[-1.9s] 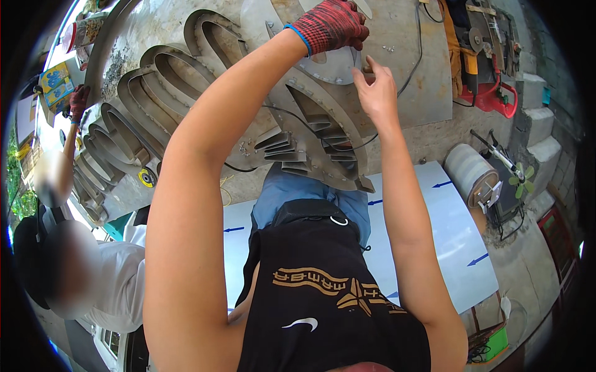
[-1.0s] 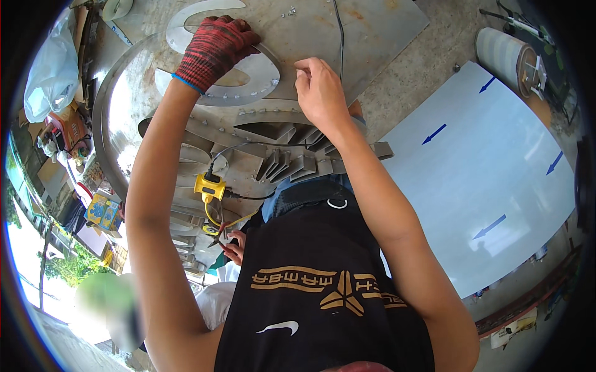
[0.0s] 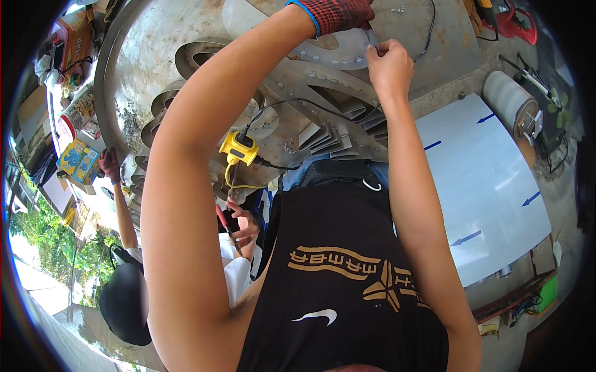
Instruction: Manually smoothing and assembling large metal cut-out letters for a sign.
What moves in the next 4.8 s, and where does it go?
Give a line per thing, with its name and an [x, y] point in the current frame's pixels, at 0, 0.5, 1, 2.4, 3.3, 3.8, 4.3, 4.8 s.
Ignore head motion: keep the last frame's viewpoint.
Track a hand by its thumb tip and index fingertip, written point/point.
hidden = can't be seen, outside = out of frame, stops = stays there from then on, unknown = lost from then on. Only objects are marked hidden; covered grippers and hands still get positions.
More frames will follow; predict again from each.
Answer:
small piece of solder: hidden hidden hidden [371, 48] hidden hidden [399, 47] [370, 44]
left hand: [362, 26]/[355, 14] [351, 19]/[349, 15] [333, 34]/[354, 23] [320, 31]/[345, 16] [341, 23]/[346, 15] [343, 17]/[345, 15] [315, 19]/[332, 9] [317, 15]/[333, 9]
right hand: [371, 47]/[377, 49] [370, 47]/[374, 50] [369, 48]/[374, 50] [382, 49]/[372, 41] [373, 42]/[367, 40] [404, 35]/[393, 29] [413, 49]/[399, 43] [383, 47]/[373, 36]

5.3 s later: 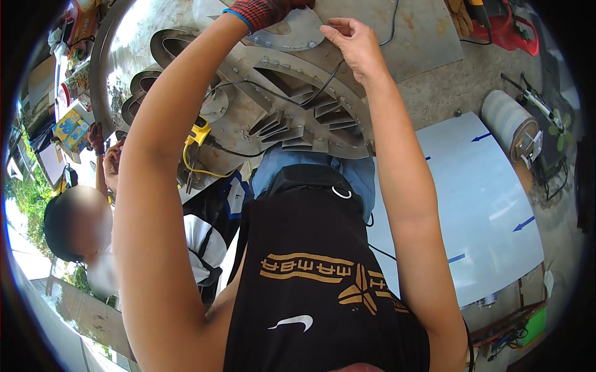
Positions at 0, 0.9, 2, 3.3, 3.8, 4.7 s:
small piece of solder: [355, 33] [404, 42] [372, 18] [328, 35] hidden hidden
left hand: [307, 5]/[315, 6] [286, 3]/[302, 1] [299, 7]/outside [299, 3]/outside [312, 5]/[318, 1] [330, 9]/[332, 9]
right hand: [320, 26]/[329, 23] [410, 43]/[406, 35] [373, 21]/[373, 14] [331, 38]/[331, 34] [329, 33]/[329, 32] outside

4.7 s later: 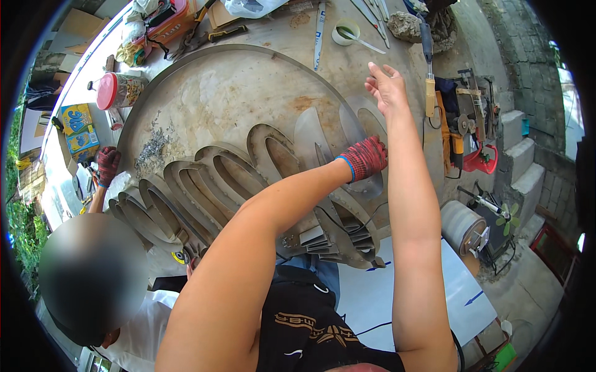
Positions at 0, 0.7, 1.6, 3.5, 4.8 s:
thin metal flux applicator stick: [363, 43] [357, 37] [410, 186] [388, 196] [386, 197]
right hand: [370, 68]/[381, 67] [358, 39]/[357, 35] [413, 193]/[415, 184] [389, 195]/[392, 197] [386, 196]/[390, 197]

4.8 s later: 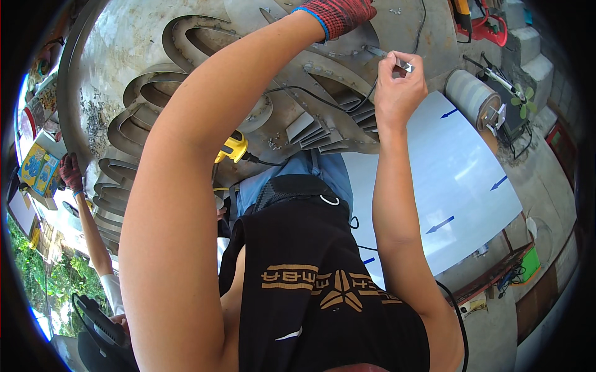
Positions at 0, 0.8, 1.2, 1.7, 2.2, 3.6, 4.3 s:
left hand: [358, 11]/[354, 9] [360, 11]/[355, 8] [359, 12]/[356, 9] [360, 12]/[356, 8] [360, 13]/[357, 10] [340, 22]/[353, 17] [321, 25]/[340, 14]

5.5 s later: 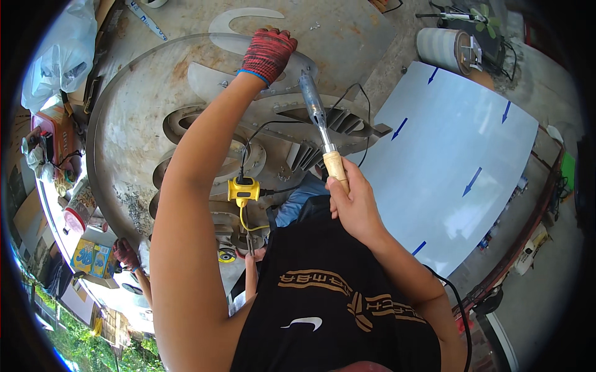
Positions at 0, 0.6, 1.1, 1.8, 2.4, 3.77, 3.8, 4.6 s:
soldering iron with wooden handle: [324, 133] [295, 124] [294, 118] [290, 114] [284, 118] [279, 115] stops
left hand: [280, 55]/[288, 45] [278, 62]/[287, 46] [274, 64]/[284, 45] [273, 61]/[281, 46] [275, 67]/[285, 47] stops
right hand: [328, 181]/[334, 163] [276, 165]/[291, 152] [270, 155]/[288, 143] [262, 144]/[265, 147] [258, 147]/[257, 153] [251, 136]/[247, 143] stops

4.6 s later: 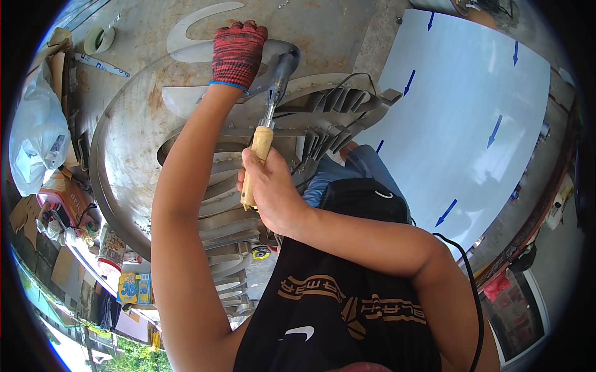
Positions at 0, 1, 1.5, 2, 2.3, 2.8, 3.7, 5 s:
soldering iron with wooden handle: [268, 116] [268, 116] [267, 114] [283, 119] [383, 116] [498, 68] hidden outside
left hand: [257, 61]/[260, 35] [257, 60]/[259, 34] [255, 58]/[258, 34] [257, 57]/[261, 33] [258, 53]/[260, 34] [257, 53]/[259, 33] [252, 54]/[253, 40] [253, 53]/[252, 48]
right hand: [244, 149]/[242, 156] [243, 151]/[244, 157] [243, 150]/[244, 158] [265, 165]/[262, 170] [381, 174]/[369, 164] [485, 112]/[486, 99] unknown

